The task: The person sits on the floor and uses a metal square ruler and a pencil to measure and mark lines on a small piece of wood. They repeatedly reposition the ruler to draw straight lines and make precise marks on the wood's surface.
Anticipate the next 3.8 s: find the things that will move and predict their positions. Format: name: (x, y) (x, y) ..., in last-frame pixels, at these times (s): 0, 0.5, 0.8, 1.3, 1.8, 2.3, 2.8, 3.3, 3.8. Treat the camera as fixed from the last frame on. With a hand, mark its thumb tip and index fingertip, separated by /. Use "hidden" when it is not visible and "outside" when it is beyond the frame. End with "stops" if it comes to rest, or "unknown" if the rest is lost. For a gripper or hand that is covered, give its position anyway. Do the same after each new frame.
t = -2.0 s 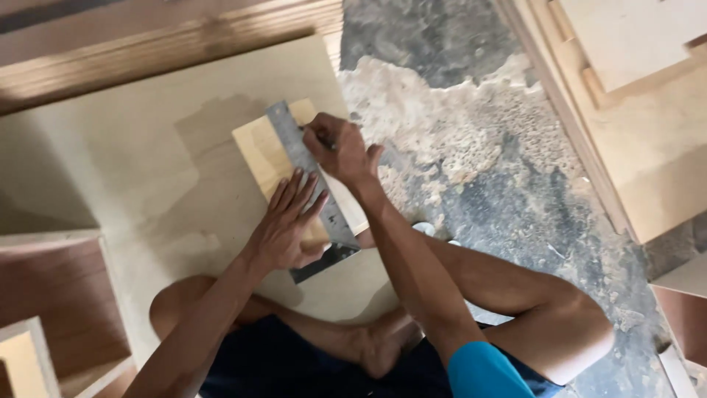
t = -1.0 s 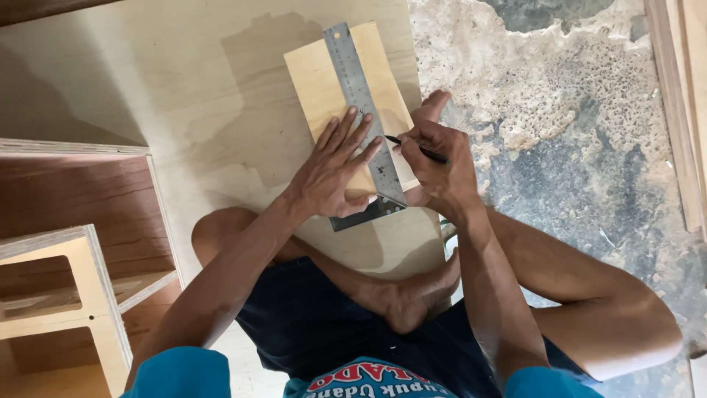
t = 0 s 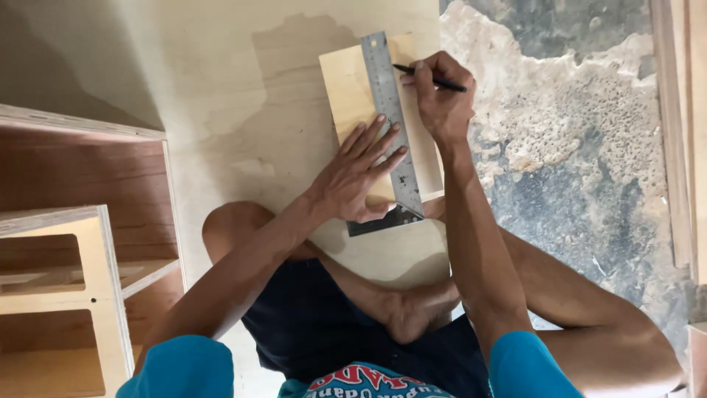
metal try square with black handle: (392, 133) (393, 131) (394, 139) (402, 159) (212, 218) (359, 183) (371, 168) (367, 146) (376, 146)
black pencil: (431, 78) (446, 144) (445, 165) (439, 79) (454, 123) (480, 220) (477, 209) (450, 206) (434, 232)
small rectangular plywood piece: (380, 119) (380, 119) (380, 119) (380, 119) (397, 159) (391, 199) (390, 186) (378, 157) (388, 165)
left hand: (390, 205)/(405, 148) (390, 205)/(406, 149) (393, 204)/(408, 151) (403, 241)/(405, 207) (189, 325)/(192, 288) (271, 223)/(281, 217) (298, 181)/(293, 179) (296, 149)/(292, 137) (303, 117)/(292, 90)
right hand: (420, 65)/(415, 73) (433, 128)/(427, 138) (434, 153)/(428, 160) (414, 78)/(421, 56) (428, 111)/(455, 103) (447, 201)/(473, 206) (450, 198)/(461, 185) (425, 208)/(440, 177) (411, 246)/(429, 212)

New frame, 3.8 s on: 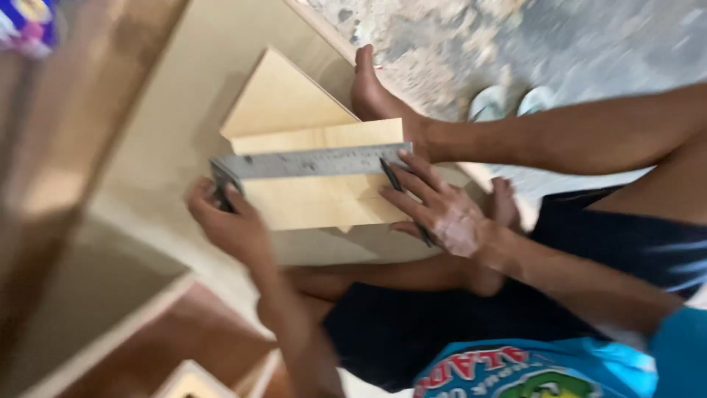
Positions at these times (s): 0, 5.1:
black pencil: (405, 201) (358, 180)
small rectangular plywood piece: (323, 177) (327, 246)
right hand: (396, 227)/(387, 189) (331, 186)/(322, 179)

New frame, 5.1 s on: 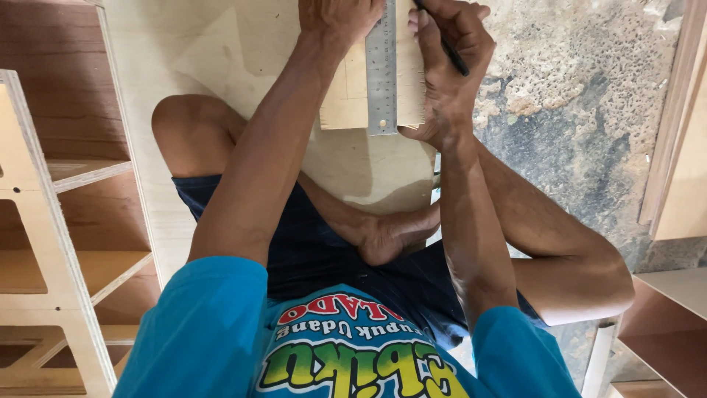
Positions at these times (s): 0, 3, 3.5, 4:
black pencil: (444, 40) outside (452, 116) (483, 271)
right hand: (416, 18)/(418, 0) outside (428, 102)/(423, 98) (470, 255)/(465, 246)

